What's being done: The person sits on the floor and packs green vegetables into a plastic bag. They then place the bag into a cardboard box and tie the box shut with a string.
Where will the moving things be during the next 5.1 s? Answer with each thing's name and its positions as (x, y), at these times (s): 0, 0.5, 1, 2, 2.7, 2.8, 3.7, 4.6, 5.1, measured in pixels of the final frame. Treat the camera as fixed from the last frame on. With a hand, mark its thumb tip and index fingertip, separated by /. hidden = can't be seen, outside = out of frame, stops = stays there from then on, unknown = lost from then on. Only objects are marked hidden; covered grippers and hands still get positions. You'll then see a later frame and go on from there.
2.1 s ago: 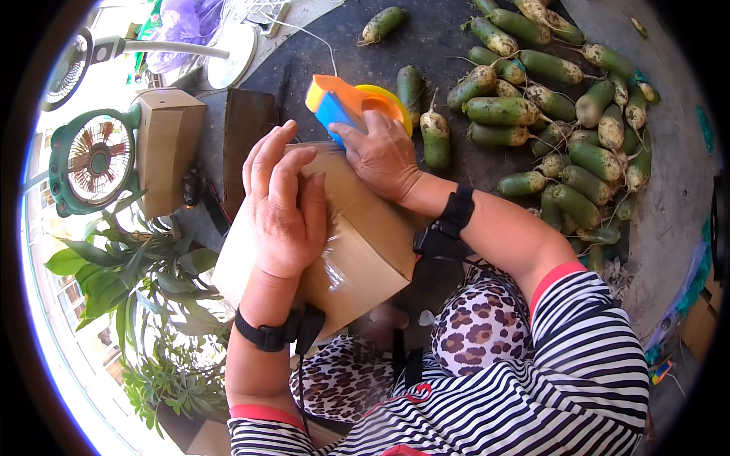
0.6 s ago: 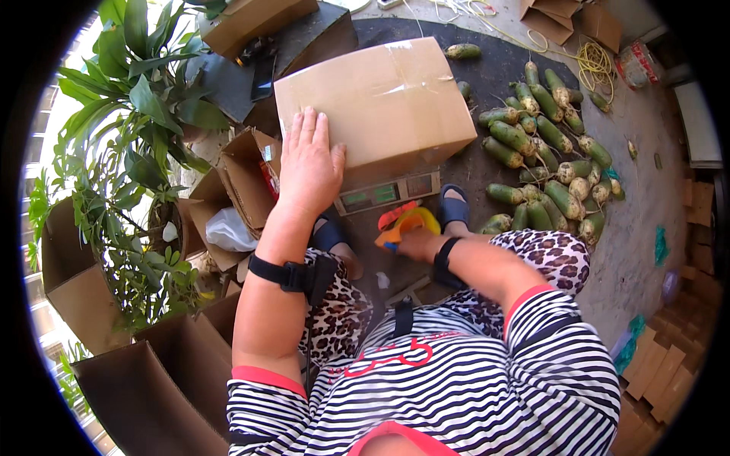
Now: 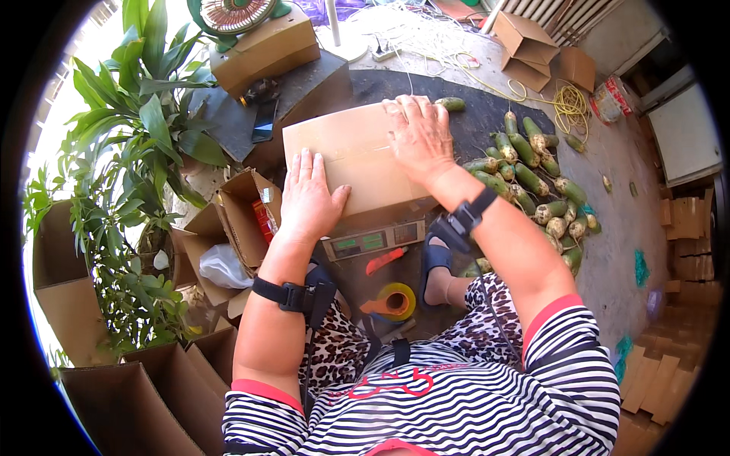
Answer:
taped cardboard box: (359, 165) (359, 165) (359, 165) (385, 168) (603, 300) (611, 342) (581, 400) hidden hidden
open empty cardboard box: (120, 410) (120, 410) (120, 410) (120, 410) (120, 410) (120, 410) (120, 410) (134, 453) (131, 448)
left hand: (342, 187)/(314, 155) (362, 191)/(345, 159) (348, 187)/(325, 153) (268, 132)/(293, 140) (570, 193)/(554, 200) (591, 253)/(578, 257) (497, 347)/(501, 337) unknown
right hand: (394, 129)/(391, 102) (384, 142)/(411, 101) (479, 161)/(490, 127) (463, 173)/(442, 163) (601, 334)/(596, 310) (610, 376)/(607, 353) (544, 287)/(542, 281) (388, 226)/(379, 211) (406, 231)/(398, 217)

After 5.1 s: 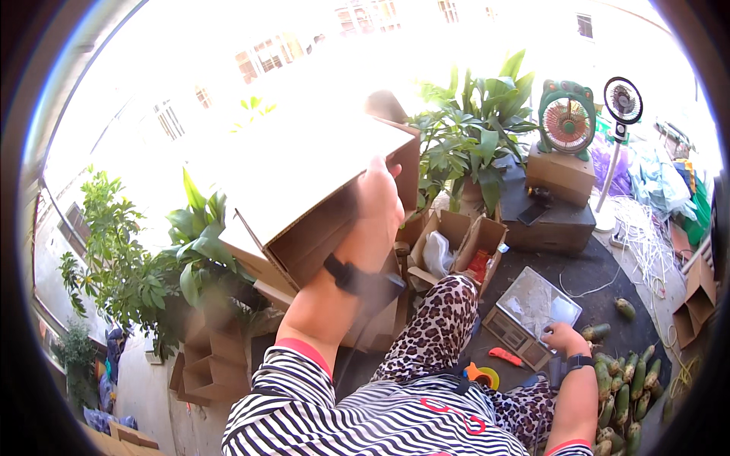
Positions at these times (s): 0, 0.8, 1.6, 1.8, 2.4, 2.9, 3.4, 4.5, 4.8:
open empty cardboard box: (319, 188) (587, 227) (573, 269) stops
left hand: (378, 152)/(383, 150) (555, 233)/(556, 225) (551, 268)/(552, 262) (552, 267)/(553, 259) (449, 231)/(450, 228) (427, 249)/(422, 247) (439, 267)/(442, 262) (434, 277)/(436, 273) (450, 285)/(453, 279)
right hand: (544, 339)/(546, 331) (615, 314)/(616, 310) (603, 320)/(602, 319) (597, 323)/(597, 323) (568, 348)/(572, 344) (537, 347)/(542, 342) (530, 338)/(532, 328) (463, 267)/(461, 269) (446, 263)/(449, 258)

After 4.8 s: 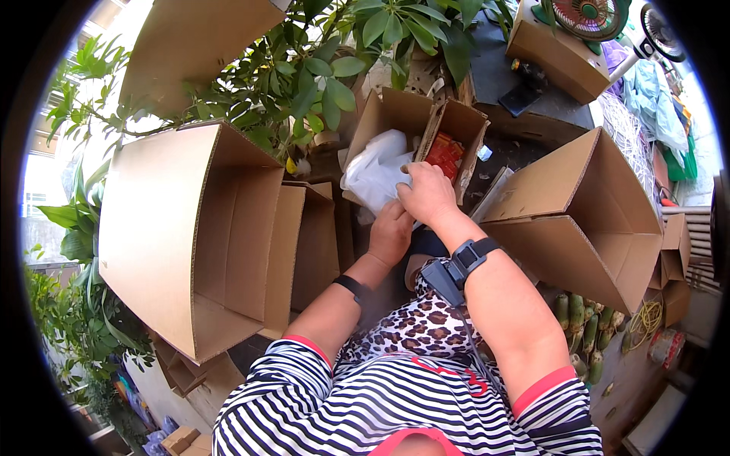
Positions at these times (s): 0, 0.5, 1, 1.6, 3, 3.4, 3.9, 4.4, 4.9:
clear plastic bag: (388, 182) (402, 185) (436, 149) (483, 195) (472, 234) (503, 265) (533, 293) (513, 295) (491, 302)
bundle of white plastic bags: (372, 169) (376, 160) (376, 162) (378, 169) (378, 169) (383, 158) (398, 172) stops
left hand: (411, 217)/(415, 209) (402, 207)/(394, 184) (418, 176)/(400, 164) (450, 199)/(436, 175) (452, 187)/(455, 171) (396, 163)/(398, 162) (527, 321)/(535, 315) (514, 308)/(509, 307) (499, 306)/(493, 311)
right hand: (404, 187)/(407, 175) (407, 181)/(409, 180) (461, 145)/(456, 147) (558, 196)/(543, 175) (510, 244)/(511, 241) (529, 268)/(533, 271) (554, 299)/(547, 309) (522, 303)/(511, 302) (515, 300)/(503, 302)

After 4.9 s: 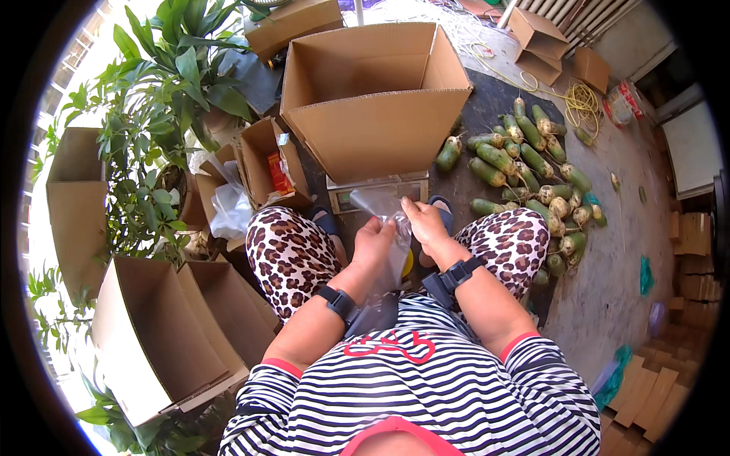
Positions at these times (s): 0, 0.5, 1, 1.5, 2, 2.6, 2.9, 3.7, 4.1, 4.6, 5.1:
clear plastic bag: (386, 222) (393, 231) (396, 220) (418, 203) (433, 193) (453, 211) (464, 207) (455, 217) (453, 227) (458, 226) (465, 223)
left hand: (392, 219)/(395, 227) (393, 222)/(394, 231) (388, 216)/(392, 220) (385, 214)/(383, 218) (353, 226)/(335, 218) (390, 214)/(394, 207) (401, 222)/(399, 217) (399, 210)/(401, 210) (414, 220)/(416, 221) (420, 216)/(423, 214) (442, 190)/(440, 196)
right hand: (403, 202)/(399, 214) (404, 208)/(408, 216) (390, 232)/(394, 228) (446, 191)/(444, 193) (491, 137)/(500, 142) (512, 177)/(510, 178) (529, 192)/(525, 184) (488, 259)/(480, 248) (561, 204)/(563, 219) (573, 216)/(562, 218) (573, 219)/(553, 201)

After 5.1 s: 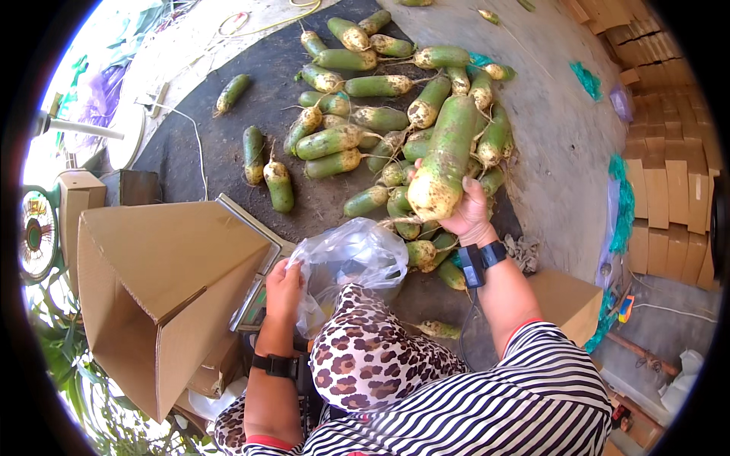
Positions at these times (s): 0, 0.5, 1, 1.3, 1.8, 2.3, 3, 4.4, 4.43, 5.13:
clear plastic bag: (349, 264) (341, 270) (328, 271) (328, 257) (326, 242) (335, 222) (341, 234) (340, 230) (342, 229) (334, 228)
green radish with pale root end: (444, 157) (377, 180) (328, 284) (335, 271) (333, 245) (328, 222) (330, 239) (330, 218) stops
green radish with pale root end: (429, 100) (429, 100) (429, 100) (429, 100) (429, 100) (429, 100) (429, 100) (435, 102) (437, 104) (390, 249)
left hand: (297, 262)/(303, 265) (298, 255)/(307, 258) (290, 274)/(287, 271) (313, 306)/(309, 295) (328, 293)/(322, 303) (370, 281)/(373, 281) (285, 234)/(285, 232) (290, 302)/(306, 306) (290, 301)/(305, 305) (285, 243)/(298, 225)
right hand: (469, 177)/(427, 156) (385, 241)/(349, 187) (354, 274)/(328, 261) (356, 269)/(330, 251) (353, 257)/(343, 223) (330, 240)/(335, 207) (351, 248)/(338, 225) (418, 107)/(444, 109) (421, 105)/(438, 108) (446, 269)/(406, 230)

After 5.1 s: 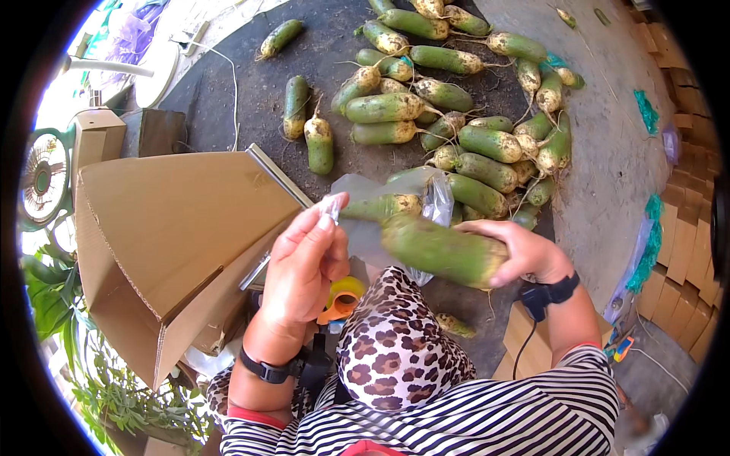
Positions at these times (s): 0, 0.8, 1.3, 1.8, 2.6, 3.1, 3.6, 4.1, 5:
clear plastic bag: (390, 217) (372, 201) (366, 184) (378, 188) (379, 196) (383, 199) (395, 202) (389, 210) (423, 197)
green radish with pale root end: (445, 251) hidden hidden hidden (388, 202) stops
long green radish with pale root end: (429, 6) (429, 6) outside (468, 85) (514, 135) (366, 223) (381, 223) stops
left hand: (329, 224)/(346, 203) (345, 290)/(362, 257) (343, 288)/(358, 248) (357, 286)/(368, 248) (311, 222)/(339, 200) (385, 275)/(399, 243) (328, 241)/(351, 214) (318, 248)/(339, 219) (312, 265)/(328, 239)
right hand: (494, 283)/(459, 227) (415, 199)/(416, 181) (438, 23)/(439, 31) (467, 150)/(473, 154) (495, 182)/(479, 129) (393, 247)/(387, 221) (415, 253)/(413, 240) (463, 221)/(468, 226) (556, 151)/(564, 157)

